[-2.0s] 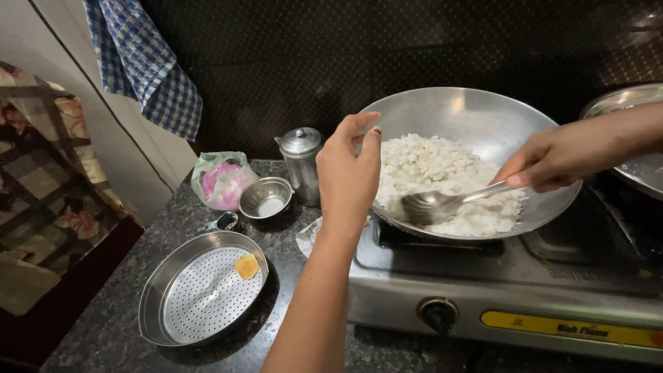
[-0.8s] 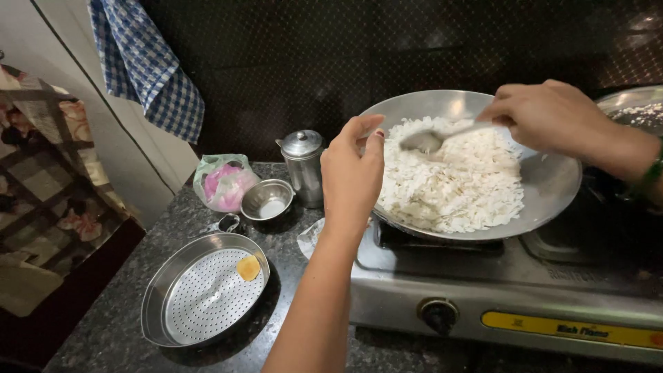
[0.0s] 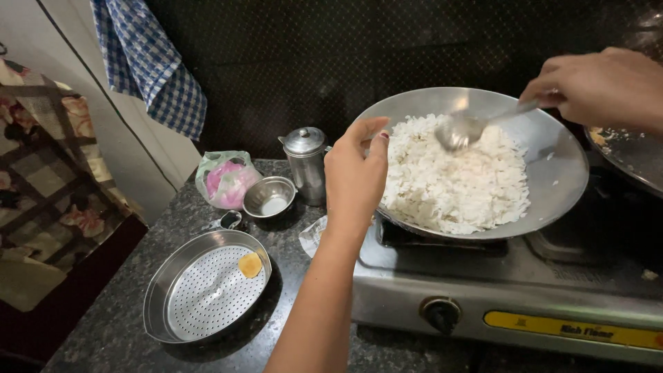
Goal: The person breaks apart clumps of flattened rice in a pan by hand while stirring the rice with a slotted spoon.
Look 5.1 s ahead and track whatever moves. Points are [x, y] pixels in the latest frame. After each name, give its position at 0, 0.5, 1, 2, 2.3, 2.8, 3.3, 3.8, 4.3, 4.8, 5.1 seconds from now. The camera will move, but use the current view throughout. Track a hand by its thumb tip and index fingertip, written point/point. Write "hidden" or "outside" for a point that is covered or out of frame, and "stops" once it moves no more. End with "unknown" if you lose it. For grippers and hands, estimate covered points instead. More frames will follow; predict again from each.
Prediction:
steel slotted spoon: [483, 123] [455, 161] [489, 126] [455, 95] [417, 103] [405, 120] [405, 125] [407, 126] [408, 127] [403, 121] [408, 101]
left hand: [382, 134]/[381, 120] [385, 138]/[387, 126] [393, 138]/[394, 125] [425, 145]/[424, 135] [489, 143]/[468, 133] [481, 154]/[436, 152] [480, 162]/[432, 166] [483, 167]/[433, 170] [481, 168]/[431, 170] [478, 168]/[433, 164] [466, 162]/[442, 143]
right hand: [551, 110]/[534, 110] [516, 147]/[504, 136] [554, 126]/[540, 119] [491, 148]/[482, 118] [460, 153]/[448, 115] [448, 181]/[442, 142] [455, 202]/[444, 158] [451, 207]/[444, 167] [446, 205]/[442, 167] [439, 200]/[441, 157] [439, 185]/[442, 133]

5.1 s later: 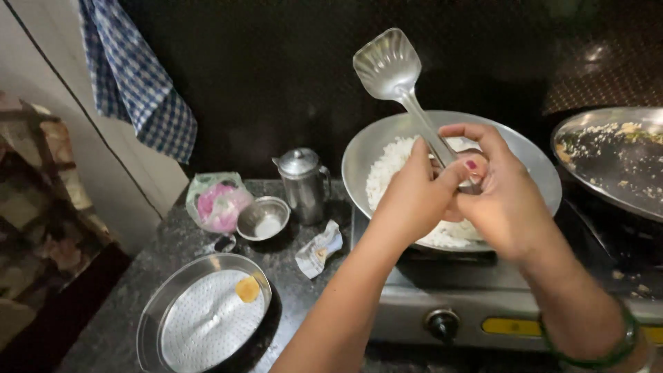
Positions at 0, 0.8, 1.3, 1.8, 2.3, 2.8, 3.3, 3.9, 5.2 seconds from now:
steel slotted spoon: [413, 107] [440, 109] [438, 129] [467, 124] [490, 151] [486, 184] [484, 147] [478, 127] [458, 140]
left hand: [468, 169]/[444, 149] [408, 171]/[409, 151] [405, 166]/[388, 149] [411, 150]/[400, 139] [412, 148]/[398, 128] [409, 146]/[396, 129] [404, 141]/[394, 127] [393, 137]/[390, 126] [391, 139]/[389, 129]
right hand: [440, 191]/[445, 139] [475, 141]/[462, 138] [470, 141]/[472, 129] [509, 140]/[497, 125] [522, 153]/[518, 140] [489, 181]/[500, 184] [518, 151]/[531, 172] [522, 130]/[510, 120] [498, 142]/[480, 135]

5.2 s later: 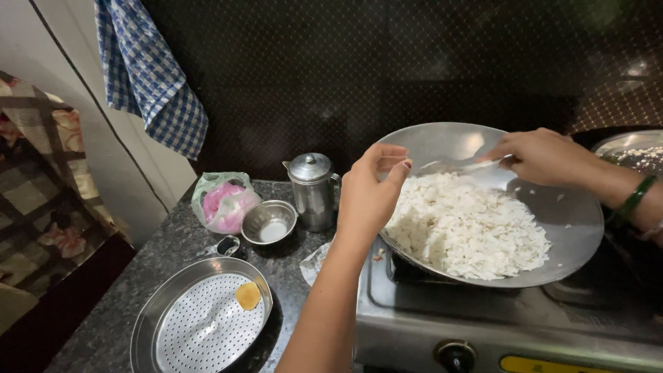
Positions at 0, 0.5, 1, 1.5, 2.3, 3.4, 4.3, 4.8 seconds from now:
steel slotted spoon: [466, 164] [498, 161] [514, 210] [489, 158] [512, 225] [456, 225] [484, 183] [484, 141]
left hand: [405, 164]/[401, 153] [407, 164]/[402, 154] [407, 165]/[405, 155] [413, 167]/[410, 156] [426, 169]/[422, 163] [403, 158]/[403, 150] stops
right hand: [508, 167]/[489, 159] [539, 156]/[527, 149] [515, 209]/[523, 207] [521, 164]/[526, 171] [529, 232]/[526, 225] [489, 223]/[482, 228] [528, 173]/[511, 169] [526, 141]/[511, 136]

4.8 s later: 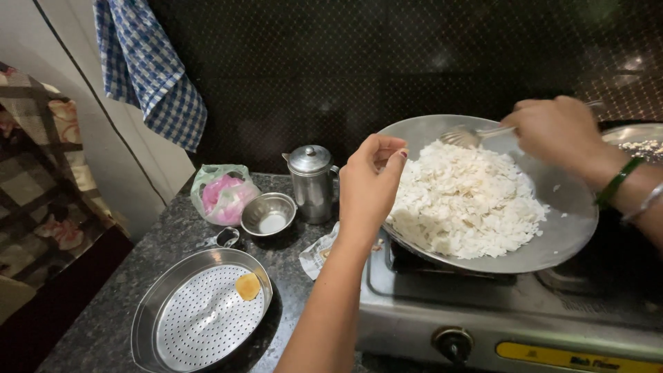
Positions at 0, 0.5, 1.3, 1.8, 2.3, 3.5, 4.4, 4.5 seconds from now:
steel slotted spoon: [482, 135] [437, 185] [507, 162] [466, 172] [478, 146] [475, 181] [502, 130] [480, 133]
left hand: [402, 153]/[401, 145] [398, 150]/[396, 144] [402, 153]/[402, 146] [404, 153]/[403, 145] [415, 152]/[416, 144] [412, 153]/[411, 145] [406, 154]/[405, 148] [404, 154]/[403, 148]
right hand: [523, 135]/[508, 130] [472, 169]/[458, 175] [522, 166]/[500, 164] [492, 172]/[506, 185] [511, 154]/[506, 141] [506, 186]/[514, 202] [547, 138]/[532, 127] [520, 133]/[506, 125]

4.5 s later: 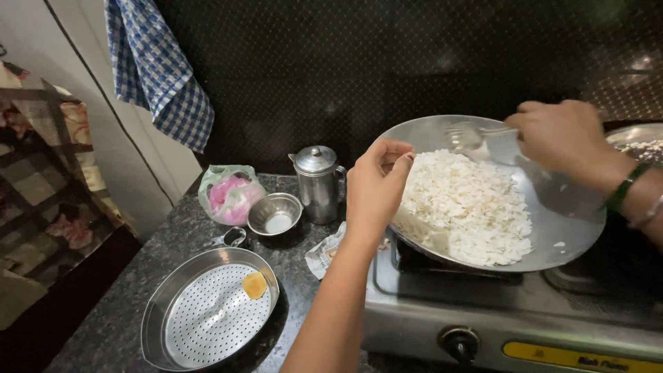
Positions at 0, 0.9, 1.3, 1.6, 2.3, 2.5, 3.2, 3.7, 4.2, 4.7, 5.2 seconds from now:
steel slotted spoon: [485, 134] [493, 153] [485, 155] [511, 189] [477, 166] [487, 152] [527, 217] [490, 178] [449, 206] [481, 220] [519, 190]
right hand: [526, 134]/[512, 126] [546, 153]/[528, 152] [517, 163]/[513, 151] [512, 191]/[518, 184] [504, 167]/[515, 178] [524, 158]/[526, 151] [539, 218]/[544, 214] [520, 182]/[525, 196] [479, 207]/[462, 206] [534, 217]/[501, 211] [547, 195]/[533, 188]

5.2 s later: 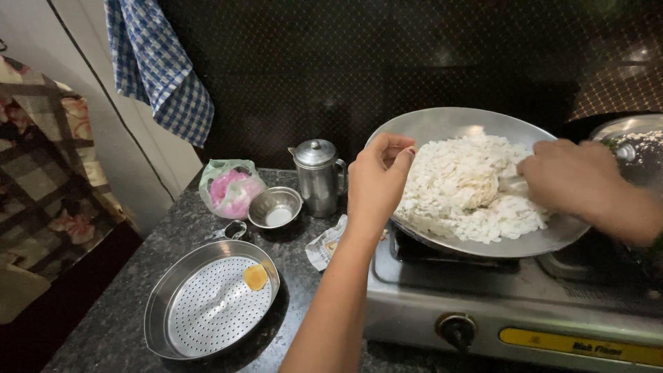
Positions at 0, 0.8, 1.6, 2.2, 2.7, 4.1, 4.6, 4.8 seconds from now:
steel slotted spoon: [515, 183] [504, 122] [494, 165] [472, 143] [475, 166] [482, 140] [490, 146] [482, 149]
left hand: [409, 150]/[408, 143] [401, 151]/[401, 144] [391, 149]/[391, 143] [397, 153]/[396, 146] [402, 154]/[401, 149] [444, 187]/[459, 183] [449, 174]/[465, 159] [458, 171]/[467, 162]
right hand: [543, 189]/[529, 181] [554, 131]/[547, 115] [531, 145]/[508, 149] [528, 138]/[514, 138] [518, 174]/[507, 165] [509, 173]/[509, 158] [508, 177]/[499, 150] [495, 182]/[482, 159]

